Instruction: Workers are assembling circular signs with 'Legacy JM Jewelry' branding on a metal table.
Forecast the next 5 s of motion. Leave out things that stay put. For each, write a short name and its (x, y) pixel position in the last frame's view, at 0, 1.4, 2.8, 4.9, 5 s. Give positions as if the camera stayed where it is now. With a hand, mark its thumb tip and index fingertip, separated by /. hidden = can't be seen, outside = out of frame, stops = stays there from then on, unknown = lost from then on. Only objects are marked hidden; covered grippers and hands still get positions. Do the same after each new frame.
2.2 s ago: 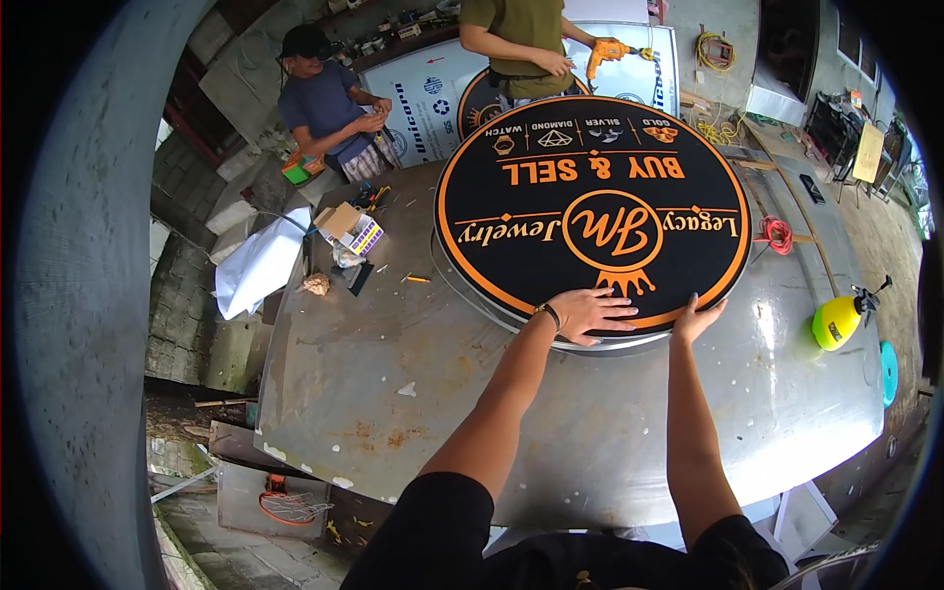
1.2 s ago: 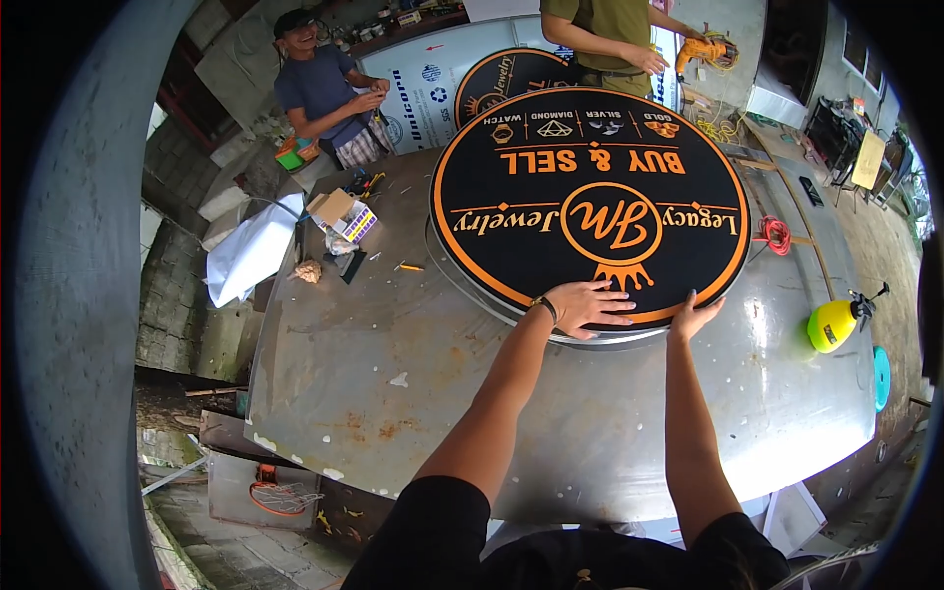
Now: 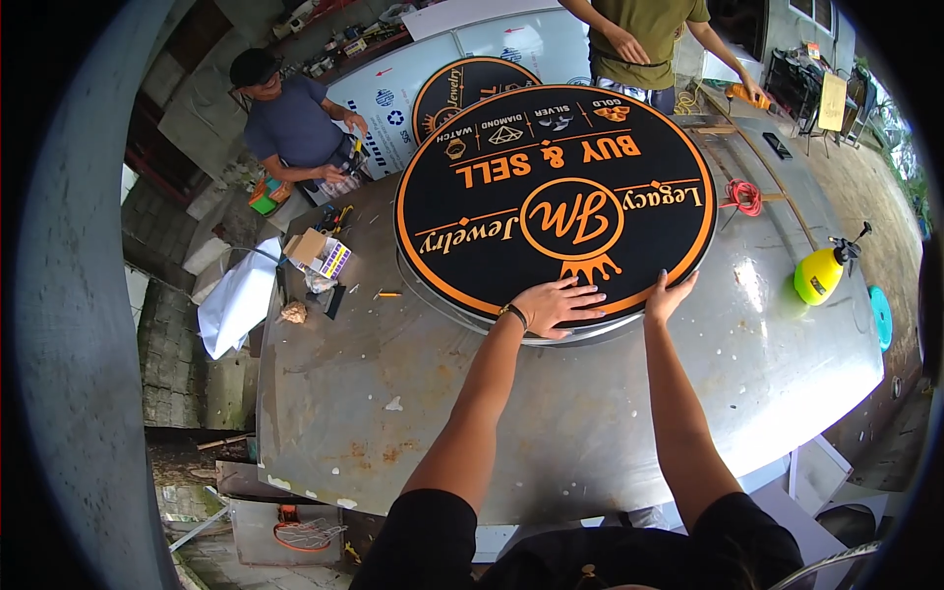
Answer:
left hand: (570, 332)/(605, 312) (573, 332)/(607, 314) (571, 332)/(607, 311) (582, 315)/(584, 281) (588, 309)/(588, 276)

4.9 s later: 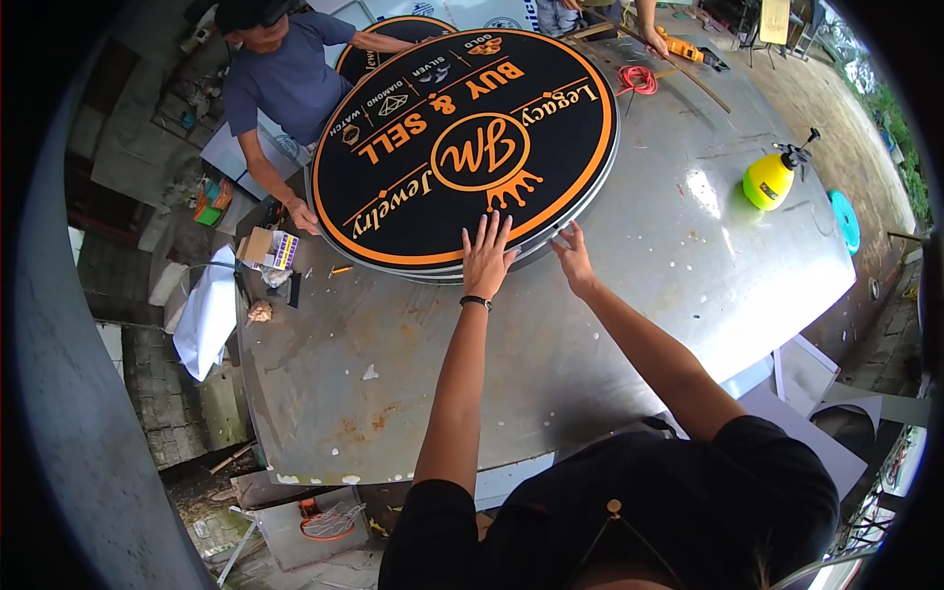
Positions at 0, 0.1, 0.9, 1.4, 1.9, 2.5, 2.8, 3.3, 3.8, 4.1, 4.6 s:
large round black and orange Legacy JM Jewelry sign: (462, 140) (455, 139) (450, 143) (472, 139) (492, 128) (479, 134) (457, 147) (443, 163) (438, 171) (445, 175) (474, 170)
left hand: (514, 249)/(508, 216) (519, 243)/(512, 211) (577, 209)/(558, 181) (619, 177)/(599, 149) (620, 164)/(603, 129) (621, 160)/(598, 126) (598, 161)/(568, 134) (352, 308)/(356, 305) (360, 289)/(356, 288) (387, 303)/(377, 305) (447, 315)/(429, 314)
right hand: (553, 243)/(571, 219) (549, 241)/(565, 220) (584, 235)/(572, 228) (607, 238)/(597, 230) (572, 200)/(609, 188) (558, 204)/(586, 198) (575, 196)/(599, 178) (584, 181)/(603, 161) (603, 165)/(610, 147) (618, 156)/(626, 140) (644, 143)/(650, 128)

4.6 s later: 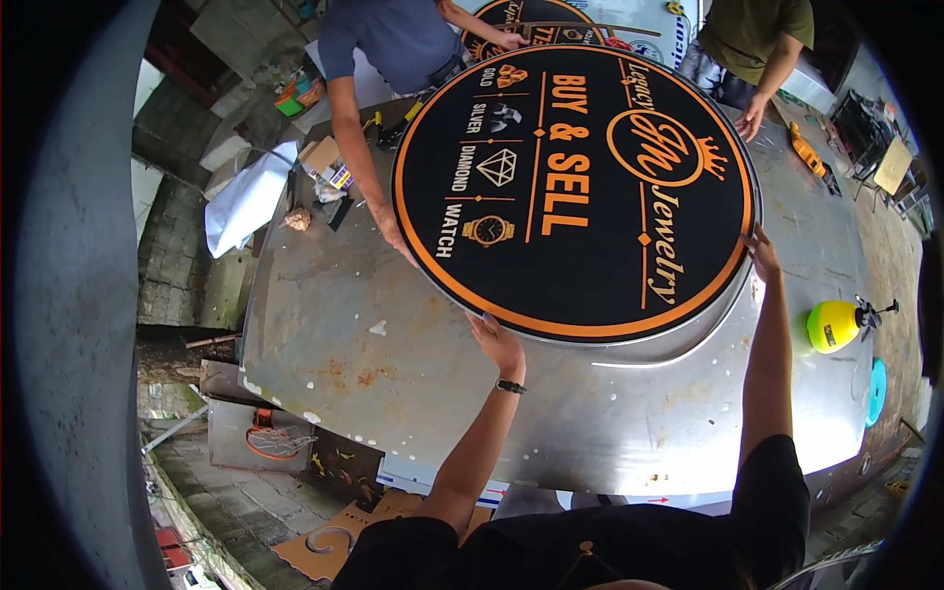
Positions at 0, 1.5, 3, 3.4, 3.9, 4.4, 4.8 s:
left hand: (487, 312)/(469, 301) (424, 233)/(387, 242) (423, 232)/(388, 241) (425, 230)/(392, 240) (426, 230)/(393, 242) (424, 231)/(391, 245) (419, 233)/(385, 246)
right hand: (745, 235)/(754, 222) (724, 213)/(749, 217) (730, 207)/(751, 215) (731, 206)/(752, 212) unknown

